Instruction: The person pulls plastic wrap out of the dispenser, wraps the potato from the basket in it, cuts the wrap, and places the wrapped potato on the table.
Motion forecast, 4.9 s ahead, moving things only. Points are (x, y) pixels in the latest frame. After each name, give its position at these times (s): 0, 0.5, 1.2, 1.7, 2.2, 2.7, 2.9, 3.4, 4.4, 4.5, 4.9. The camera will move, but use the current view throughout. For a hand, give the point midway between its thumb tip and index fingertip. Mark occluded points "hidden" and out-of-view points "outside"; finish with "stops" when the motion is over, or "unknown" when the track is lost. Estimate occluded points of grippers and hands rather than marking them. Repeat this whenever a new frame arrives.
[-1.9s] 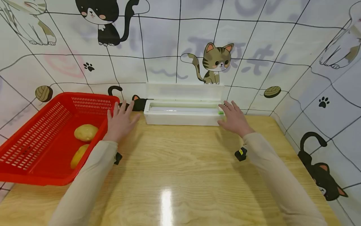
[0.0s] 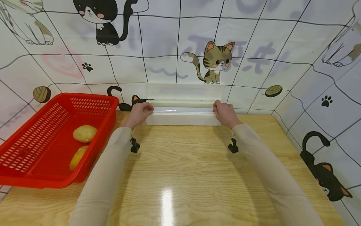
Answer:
clear plastic wrap sheet: (183, 110) (183, 110) (184, 108) (184, 106) (184, 104) (184, 100) (184, 98) (183, 95) (184, 86) (184, 85) (184, 80)
left hand: (155, 111) (154, 107) (153, 100) (153, 97) (150, 90) (149, 83) (148, 80) (145, 72) (144, 53) (143, 50) (141, 39)
right hand: (217, 108) (217, 110) (216, 103) (218, 100) (219, 94) (221, 87) (222, 84) (224, 78) (230, 60) (231, 58) (235, 46)

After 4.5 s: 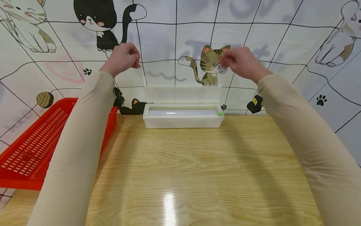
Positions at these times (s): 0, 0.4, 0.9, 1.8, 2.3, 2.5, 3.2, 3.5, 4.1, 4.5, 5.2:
clear plastic wrap sheet: (182, 88) (182, 83) (182, 81) (182, 111) (183, 137) (184, 143) (183, 145) (183, 146) (183, 149) stops
left hand: (142, 55) (139, 44) (137, 38) (140, 97) (143, 146) (145, 160) (144, 177) (142, 179) (141, 183) stops
right hand: (226, 61) (229, 49) (234, 40) (235, 103) (231, 153) (229, 164) (223, 179) (222, 183) (225, 185) (221, 184) (223, 184)

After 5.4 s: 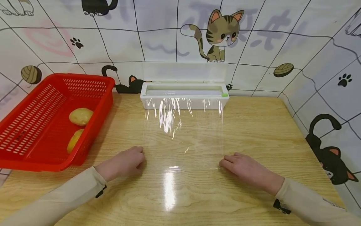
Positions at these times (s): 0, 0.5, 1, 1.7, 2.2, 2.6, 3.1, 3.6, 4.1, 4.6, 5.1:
yellow oval potato: (81, 117) (81, 117) (81, 117) (81, 117) (84, 116) (80, 109) (74, 99) (110, 98) (147, 113) (178, 126) (188, 131)
left hand: (140, 169) (136, 168) (120, 129) (84, 106) (89, 118) unknown
right hand: (225, 168) (224, 171) (224, 170) (224, 164) (223, 162) (224, 161) (225, 157) (224, 159) stops

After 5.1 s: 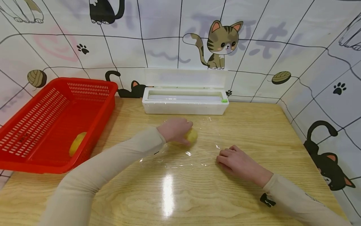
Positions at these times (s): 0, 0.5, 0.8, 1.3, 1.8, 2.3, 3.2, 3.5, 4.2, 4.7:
clear plastic wrap sheet: (186, 145) (186, 147) (186, 146) (186, 146) (184, 143) (185, 141) (186, 135) (185, 133) (185, 131) (184, 130)
left hand: (190, 138) (193, 138) (194, 136) (193, 133) (165, 140) (163, 161) (149, 148) (149, 141) (153, 133) (154, 129)
right hand: (222, 165) (221, 165) (221, 165) (222, 165) (223, 161) (226, 150) (224, 135) (222, 132) (222, 127) (221, 125)

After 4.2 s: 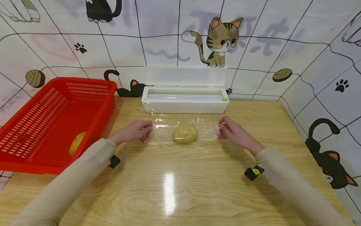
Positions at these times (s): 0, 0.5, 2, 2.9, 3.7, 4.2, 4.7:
left hand: (152, 132) (153, 129) (157, 124) (156, 129) (155, 134) (150, 132) (179, 141)
right hand: (222, 126) (221, 124) (216, 129) (216, 135) (220, 136) (219, 134) (206, 136)

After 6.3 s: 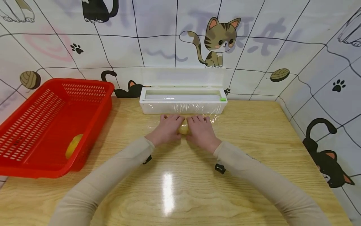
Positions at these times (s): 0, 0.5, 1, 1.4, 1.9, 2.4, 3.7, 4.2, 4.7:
clear plastic wrap sheet: (184, 124) (183, 122) (181, 119) (180, 118) (182, 115) stops
yellow oval potato: (184, 127) (183, 123) (182, 121) (181, 120) (182, 117) stops
left hand: (185, 128) (182, 125) (180, 120) (180, 116) (179, 113) (176, 113) (183, 107) (217, 102) (227, 103)
right hand: (189, 129) (187, 125) (188, 122) (188, 120) (190, 118) (190, 117) (218, 103) (219, 103) (222, 104)

